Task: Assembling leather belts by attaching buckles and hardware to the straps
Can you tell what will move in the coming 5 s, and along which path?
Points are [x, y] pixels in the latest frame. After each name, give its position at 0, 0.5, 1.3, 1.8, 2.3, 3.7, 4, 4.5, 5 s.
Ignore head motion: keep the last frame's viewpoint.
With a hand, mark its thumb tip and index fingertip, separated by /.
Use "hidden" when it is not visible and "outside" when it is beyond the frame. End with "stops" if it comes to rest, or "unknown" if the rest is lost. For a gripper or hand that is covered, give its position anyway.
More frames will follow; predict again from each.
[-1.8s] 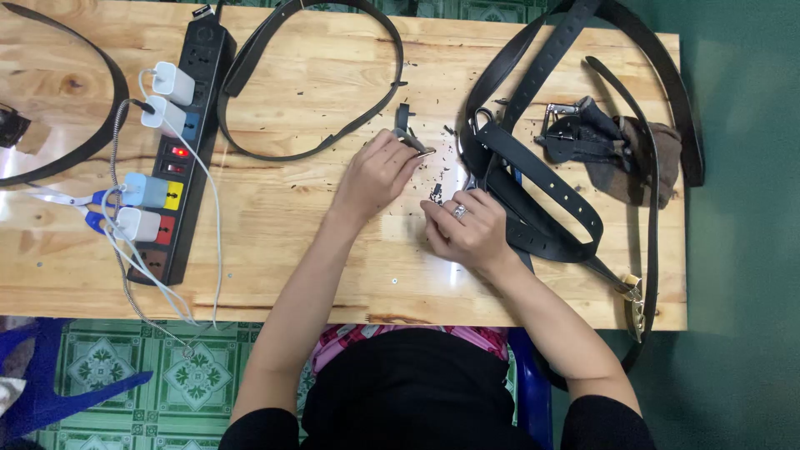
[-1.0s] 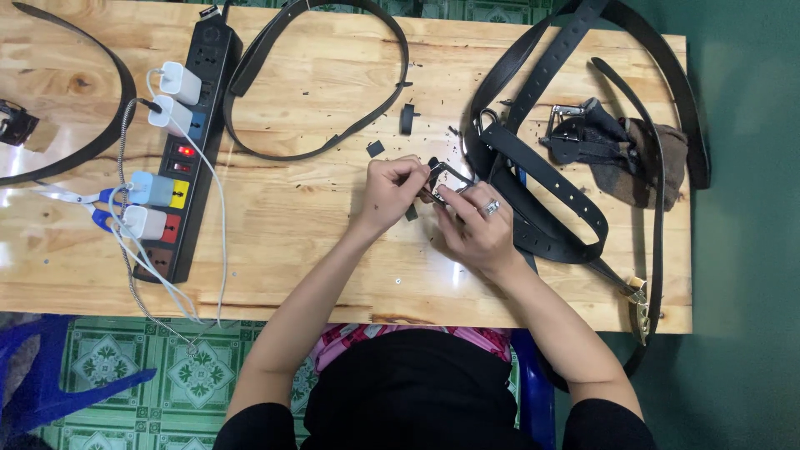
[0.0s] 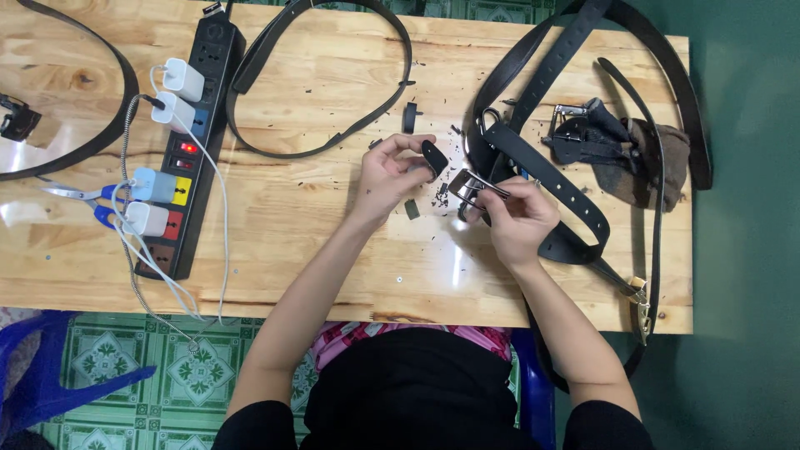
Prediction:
metal belt buckle: [476, 190] [497, 164] [478, 176] [490, 167] [490, 163] [468, 168] [465, 169] [453, 165] [448, 171]
rounded black leather tab: [434, 157] [429, 161] [445, 185] [455, 179] [468, 180] [466, 180] [468, 183] [465, 189] [469, 181]
left hand: [436, 174]/[423, 153] [437, 171]/[422, 149] [445, 174]/[437, 163] [449, 178]/[442, 175] [453, 188]/[457, 167] [458, 189]/[449, 161] [459, 188]/[454, 166] [456, 186]/[458, 174] [450, 183]/[458, 155]
right hand: [481, 189]/[489, 195] [480, 178]/[490, 183] [472, 178]/[481, 187] [467, 181]/[473, 194] [476, 177]/[476, 187] [470, 177]/[472, 167] [470, 179]/[467, 171] [467, 183]/[472, 174] [467, 186]/[494, 164]

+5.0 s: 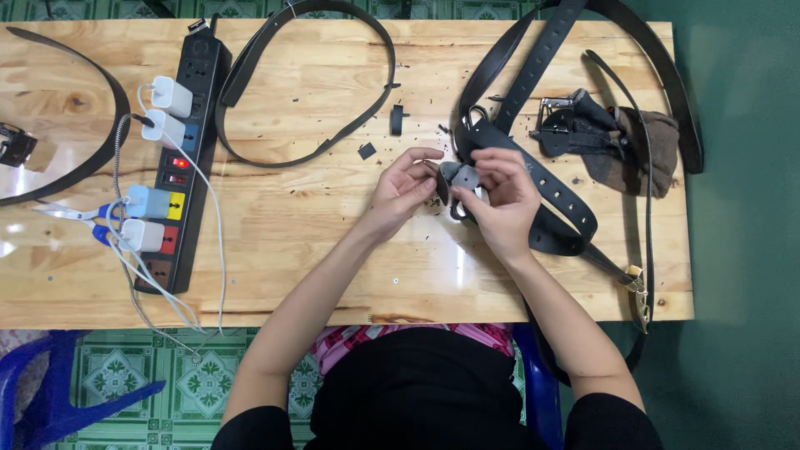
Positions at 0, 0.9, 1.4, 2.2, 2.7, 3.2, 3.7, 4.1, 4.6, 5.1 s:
metal belt buckle: [434, 170] [440, 171] [435, 158] [439, 171] [447, 175] [440, 207] [441, 193] [433, 162] stops
rounded black leather tab: [455, 179] [451, 196] [451, 197] [451, 202] [456, 197] [455, 194] stops
left hand: [437, 182]/[443, 154] [433, 171]/[431, 160] [442, 194]/[441, 190] [436, 180]/[412, 155] [451, 203]/[429, 138] [445, 193]/[437, 203] [442, 185]/[432, 197] [428, 169]/[425, 165] stops
right hand: [452, 183]/[478, 160] [458, 182]/[463, 183] [456, 201]/[460, 193] [451, 201]/[473, 174] [448, 200]/[472, 179] [443, 197]/[460, 188] [445, 191]/[450, 188] [451, 185]/[453, 189] stops

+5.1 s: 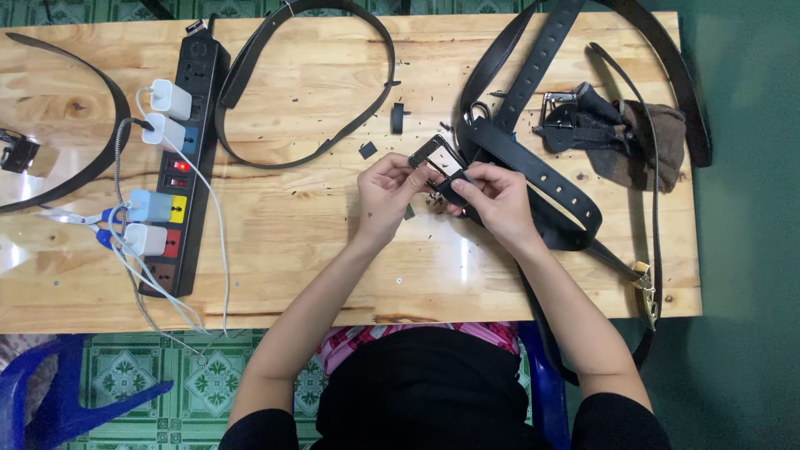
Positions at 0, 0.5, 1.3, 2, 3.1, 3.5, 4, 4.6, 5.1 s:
metal belt buckle: [438, 159] [436, 159] [439, 155] [409, 138] [326, 115] [335, 116] [326, 114] [329, 115] [367, 128]
rounded black leather tab: [455, 189] [454, 188] [461, 188] [440, 169] [363, 118] [372, 123] [364, 119] [368, 118] [404, 139]
left hand: [430, 167]/[426, 163] [434, 170]/[427, 153] [447, 188]/[436, 157] [427, 165]/[424, 156] [350, 123]/[351, 119] [359, 126]/[358, 122] [351, 123]/[347, 118] [359, 124]/[352, 116] [392, 143]/[386, 133]
right hand: [454, 184]/[452, 185] [453, 182]/[451, 182] [458, 179]/[457, 183] [451, 185]/[454, 168] [442, 199]/[436, 204] [445, 197]/[439, 202] [439, 203]/[433, 208] [451, 198]/[445, 203] [477, 168]/[501, 143]

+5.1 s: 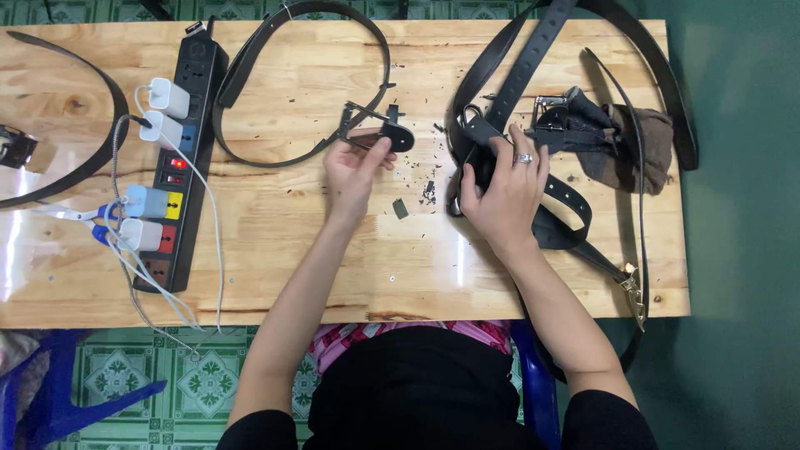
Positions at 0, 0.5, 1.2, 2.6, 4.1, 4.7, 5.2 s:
metal belt buckle: [361, 126] [385, 132] [316, 108] [315, 107] [319, 105] [326, 105] [328, 109]
rounded black leather tab: [398, 138] [415, 151] [352, 117] [348, 114] [353, 116] [360, 117] [361, 121]
black belt strap with punched holes: [554, 189] [541, 209] [524, 221] [491, 177] [506, 166] [509, 165] [501, 175]
left hand: [386, 142]/[380, 132] [401, 150]/[402, 141] [336, 117]/[332, 116] [336, 114]/[333, 111] [338, 115]/[339, 114] [345, 115]/[348, 107] [347, 120]/[348, 110]
right hand: [468, 166]/[492, 142] [445, 183]/[457, 174] [421, 197]/[425, 177] [384, 184]/[374, 161] [406, 162]/[385, 146] [410, 165]/[400, 148] [410, 157]/[398, 150]

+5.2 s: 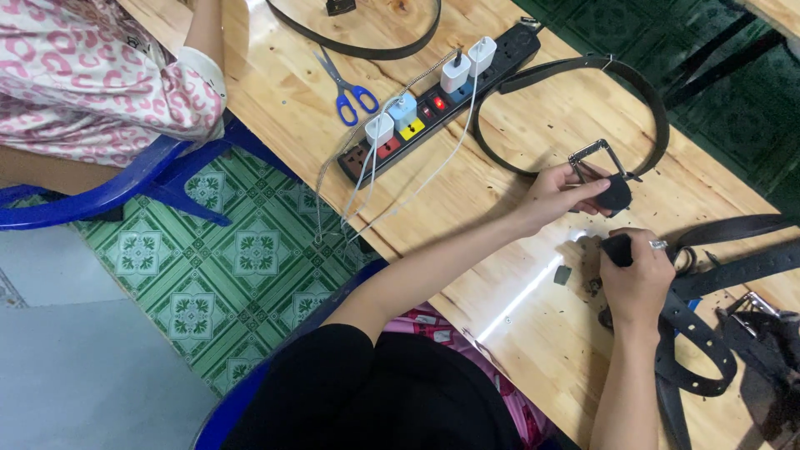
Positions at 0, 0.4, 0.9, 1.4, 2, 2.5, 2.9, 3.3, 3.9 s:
metal belt buckle: [596, 162] [606, 177] [612, 195] [619, 206] [608, 213] [611, 217] [604, 219] [602, 215] [609, 226]
rounded black leather tab: [614, 193] [618, 207] [627, 233] [635, 241] [628, 247] [630, 246] [630, 242] [630, 238] [634, 248]
black belt strap with punched holes: [698, 333] [701, 344] [721, 352] [730, 356] [733, 353] [741, 354] [748, 357] [747, 357] [732, 361]
left hand: [606, 184]/[608, 176] [610, 198]/[617, 189] [617, 224]/[620, 214] [632, 232]/[639, 225] [623, 237]/[628, 228] [632, 235]/[636, 229] [624, 231]/[630, 226] [629, 226]/[630, 222] [633, 246]/[644, 235]
right hand: [615, 248]/[615, 236] [622, 241]/[637, 239] [656, 234]/[677, 247] [655, 245]/[677, 259] [639, 249]/[666, 262] [645, 248]/[667, 264] [650, 247]/[664, 270] [643, 246]/[659, 269] [645, 245]/[666, 264]

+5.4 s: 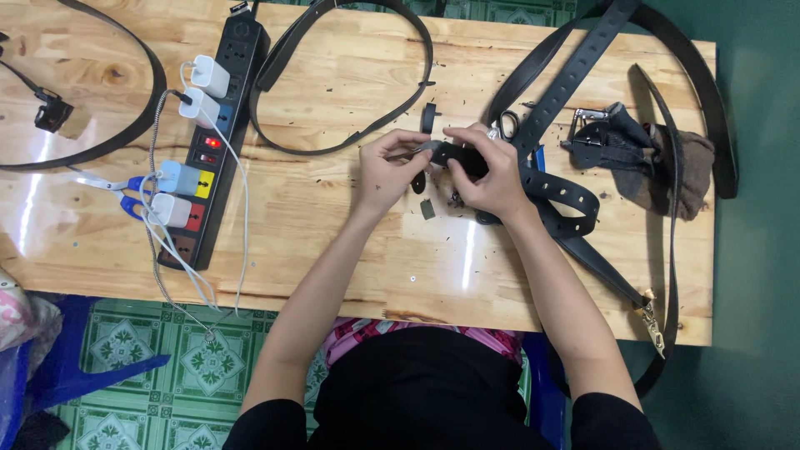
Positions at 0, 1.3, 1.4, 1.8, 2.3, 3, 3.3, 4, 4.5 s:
metal belt buckle: [402, 153] [403, 157] [403, 154] [404, 148] [403, 147] [406, 156] [405, 156] [414, 157] [427, 123]
rounded black leather tab: [424, 165] [416, 175] [423, 171] [435, 156] [438, 152] [431, 157] [430, 159] [439, 164] [446, 143]
left hand: [429, 153]/[430, 134] [428, 165]/[435, 133] [432, 159]/[433, 128] [432, 167]/[428, 139] [433, 153]/[428, 127] [439, 162]/[437, 138] [434, 160]/[438, 142] [437, 170]/[442, 140] [435, 150]/[430, 125]
right hand: [450, 158]/[443, 132] [438, 161]/[433, 153] [440, 159]/[438, 149] [449, 152]/[450, 135] [454, 150]/[448, 140] [447, 161]/[446, 132] [446, 158]/[443, 131] [449, 172]/[439, 123] [455, 151]/[470, 96]

